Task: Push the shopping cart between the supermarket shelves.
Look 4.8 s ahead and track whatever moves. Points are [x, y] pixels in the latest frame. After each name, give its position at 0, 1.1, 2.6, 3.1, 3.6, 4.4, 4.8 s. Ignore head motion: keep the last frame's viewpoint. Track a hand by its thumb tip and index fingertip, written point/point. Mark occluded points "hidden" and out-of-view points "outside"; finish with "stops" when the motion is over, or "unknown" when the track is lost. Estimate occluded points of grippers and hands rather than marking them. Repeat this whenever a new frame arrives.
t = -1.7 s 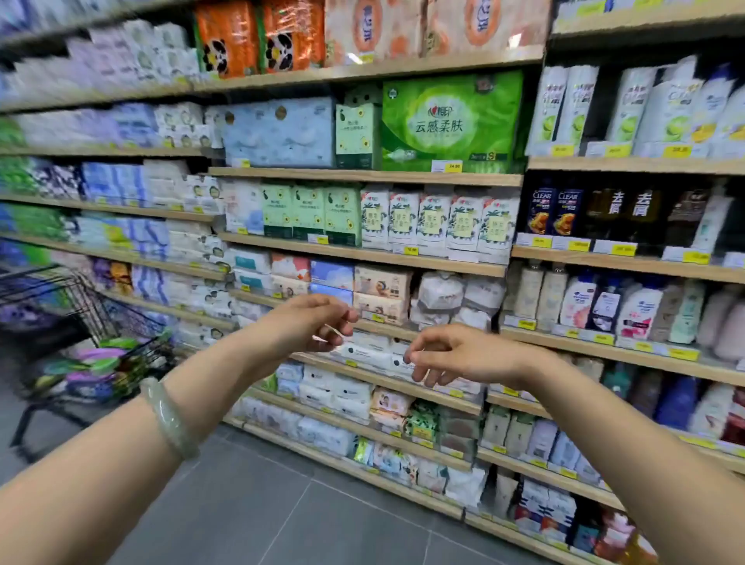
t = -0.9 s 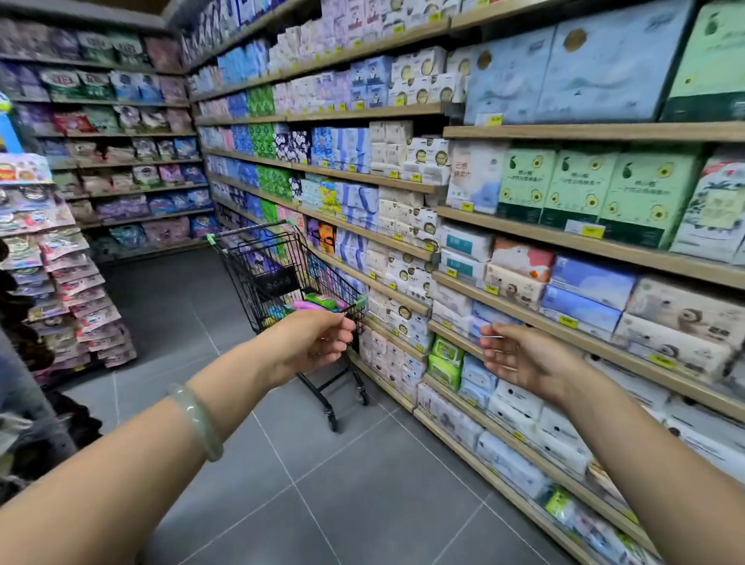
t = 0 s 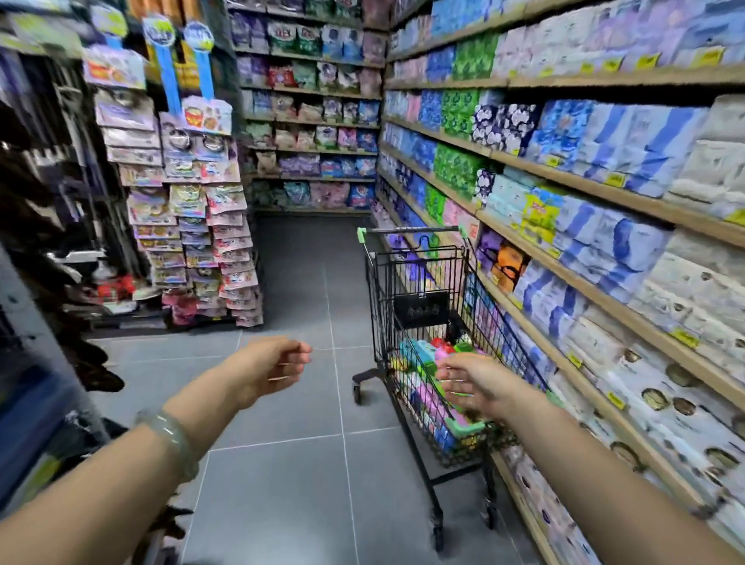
black wire shopping cart: [442, 355] [428, 308] [438, 336] [438, 327] [431, 330] [443, 373] [457, 422]
left hand: [302, 342]/[312, 347] [352, 208]/[355, 207] [431, 226]/[437, 233] [426, 237]/[431, 239] [425, 239]/[427, 240] [444, 262]/[447, 263] [460, 289]/[463, 289]
right hand: [440, 358]/[436, 361] [389, 221]/[394, 222] [416, 226]/[417, 241] [407, 223]/[389, 231] [404, 223]/[387, 241] [418, 247]/[395, 262] [431, 272]/[404, 283]

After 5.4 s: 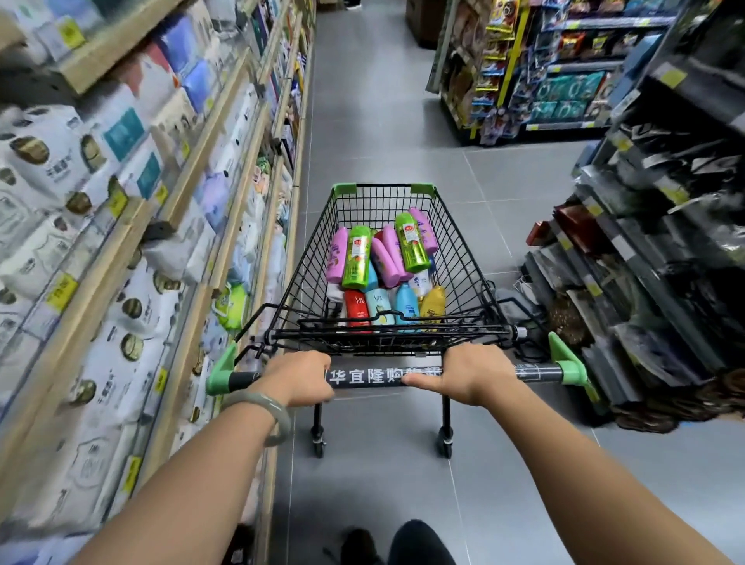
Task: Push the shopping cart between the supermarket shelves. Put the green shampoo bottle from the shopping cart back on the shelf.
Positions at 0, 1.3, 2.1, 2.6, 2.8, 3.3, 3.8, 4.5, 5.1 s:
black wire shopping cart: [387, 282] [358, 156] [350, 145] [353, 146] stops
left hand: [329, 386]/[320, 378] [322, 137]/[321, 139] [314, 122]/[316, 121] [325, 119]/[319, 119] [369, 80]/[366, 81] [404, 83]/[401, 84] [401, 76]/[397, 83] [385, 88]/[385, 96] [366, 109]/[362, 115]
right hand: [400, 378]/[460, 384] [363, 118]/[393, 132] [359, 101]/[378, 116] [409, 91]/[410, 99] [460, 88]/[463, 93] [480, 59]/[481, 67] [453, 37]/[455, 44] [390, 52]/[394, 57] [352, 96]/[351, 100]

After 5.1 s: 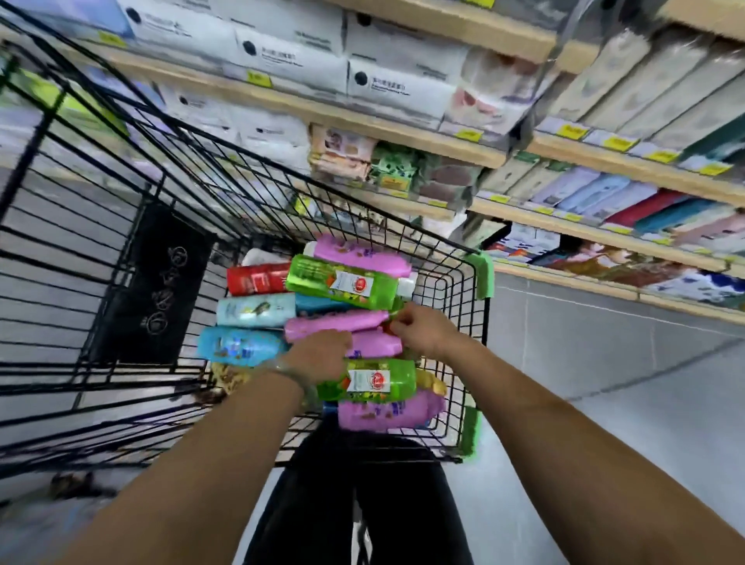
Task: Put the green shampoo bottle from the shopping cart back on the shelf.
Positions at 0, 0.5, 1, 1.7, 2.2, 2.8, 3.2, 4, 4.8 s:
green shampoo bottle: [363, 380] [362, 382] [356, 386] [333, 351] [491, 312] outside outside outside hidden
green shampoo bottle: [343, 283] [331, 282] [334, 295] [419, 328] [561, 360] outside outside outside hidden
left hand: [346, 359]/[350, 347] [354, 395]/[353, 348] [339, 405]/[346, 355] [335, 390]/[318, 345] [507, 363]/[466, 291] outside outside outside unknown
right hand: [388, 326]/[394, 327] [366, 311]/[369, 263] [359, 341]/[370, 292] [439, 358]/[454, 314] [600, 391]/[607, 325] outside outside unknown

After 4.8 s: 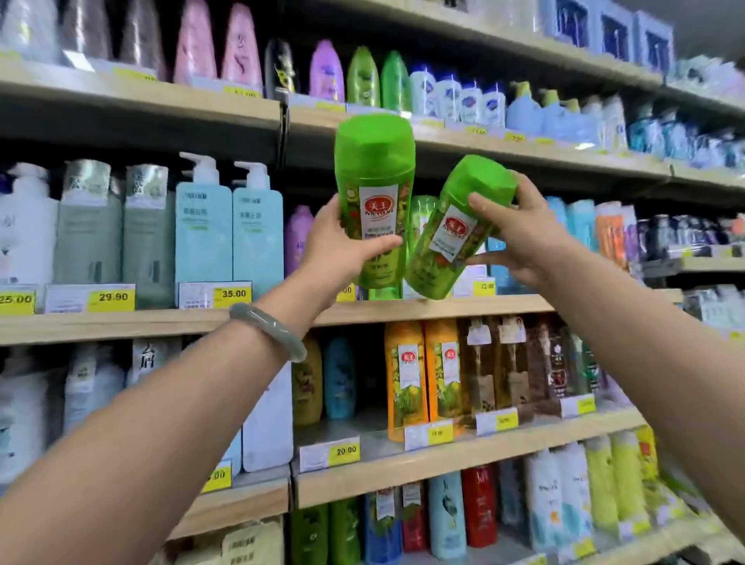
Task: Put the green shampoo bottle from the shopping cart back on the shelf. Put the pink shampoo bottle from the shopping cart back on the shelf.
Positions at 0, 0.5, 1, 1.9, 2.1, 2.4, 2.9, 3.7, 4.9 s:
green shampoo bottle: [376, 200] [407, 207] [411, 237] [404, 244] [406, 243] [411, 244] [417, 245] [422, 257] hidden
green shampoo bottle: [459, 228] [467, 219] [448, 232] [435, 242] [436, 242] [440, 241] [445, 242] [442, 274] hidden
left hand: [401, 243]/[374, 209] [415, 235]/[389, 203] [407, 249]/[378, 226] [394, 279]/[368, 248] [393, 280]/[375, 255] [401, 278]/[384, 256] [406, 279]/[388, 260] [219, 343]/[208, 342] unknown
right hand: [469, 200]/[481, 178] [476, 196]/[479, 178] [448, 192]/[458, 198] [422, 261]/[442, 218] [425, 268]/[441, 216] [432, 264]/[448, 225] [439, 263]/[452, 226] [287, 413]/[295, 416] unknown

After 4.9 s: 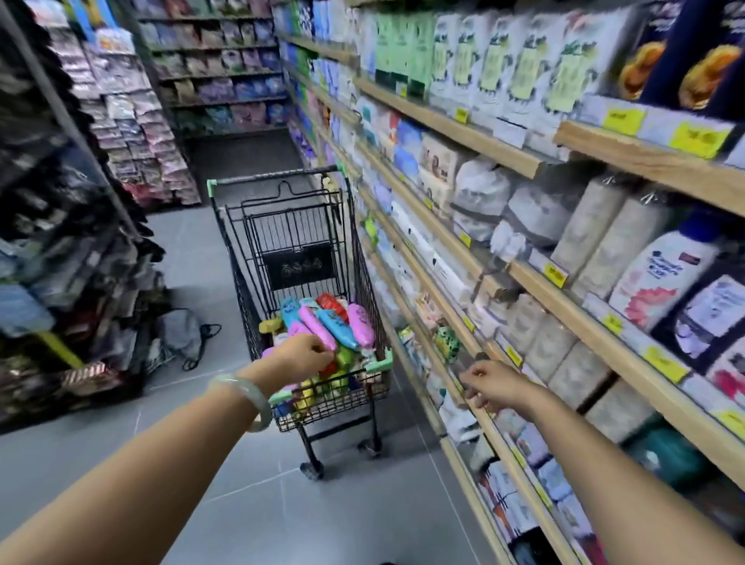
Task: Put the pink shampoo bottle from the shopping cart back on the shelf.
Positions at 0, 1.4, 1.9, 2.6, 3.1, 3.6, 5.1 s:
pink shampoo bottle: hidden [280, 367] [280, 374] [275, 336] [294, 311] [405, 377] hidden
pink shampoo bottle: hidden [301, 332] [301, 334] [311, 314] [342, 323] [426, 462] hidden
left hand: [328, 352]/[323, 365] [286, 349]/[291, 353] [280, 367]/[301, 363] [265, 337]/[274, 334] [298, 331]/[304, 321] [418, 425]/[436, 394] unknown
right hand: [456, 373]/[463, 384] [313, 344]/[318, 353] [301, 353]/[319, 359] [317, 320]/[334, 318] [350, 318]/[372, 311] [455, 440]/[498, 446] unknown

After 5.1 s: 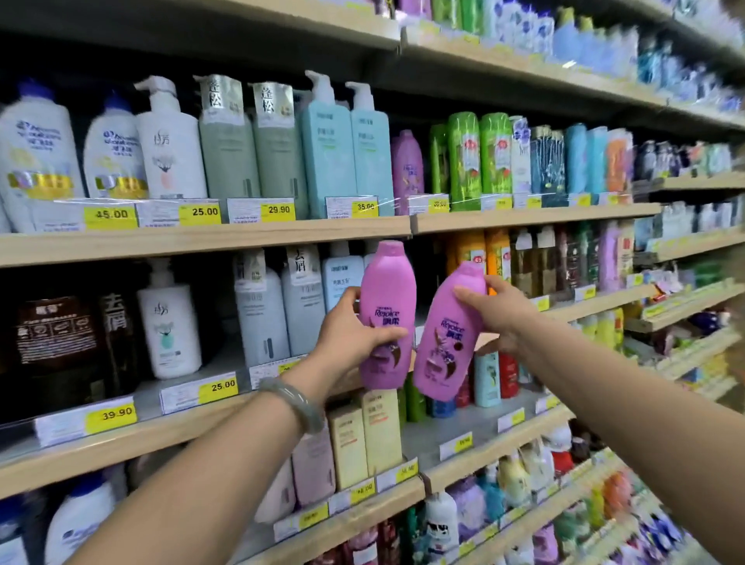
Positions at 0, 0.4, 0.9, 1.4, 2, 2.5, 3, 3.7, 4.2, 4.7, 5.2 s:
pink shampoo bottle: [387, 315] [435, 227] [446, 113] [432, 144] [417, 158] [431, 157] [423, 160] [415, 163] [413, 163] [412, 165] [421, 163]
pink shampoo bottle: [451, 332] [508, 219] [509, 130] [471, 157] [447, 163] [449, 166] [446, 166] [431, 167] [437, 165] [434, 166] [441, 163]
left hand: [407, 334]/[374, 301] [452, 245]/[419, 220] [460, 141]/[427, 106] [444, 160]/[417, 130] [432, 169]/[402, 153] [449, 185]/[438, 160] [449, 194]/[429, 180] [450, 191]/[417, 190] [447, 197]/[413, 193] [444, 198]/[412, 206] [445, 189]/[426, 171]
right hand: [454, 288]/[466, 281] [519, 182]/[517, 175] [531, 102]/[530, 95] [476, 120]/[479, 110] [448, 121]/[456, 126] [447, 153]/[461, 127] [442, 179]/[456, 165] [436, 184]/[441, 179] [439, 186]/[427, 185] [431, 180]/[425, 188] [436, 174]/[430, 177]

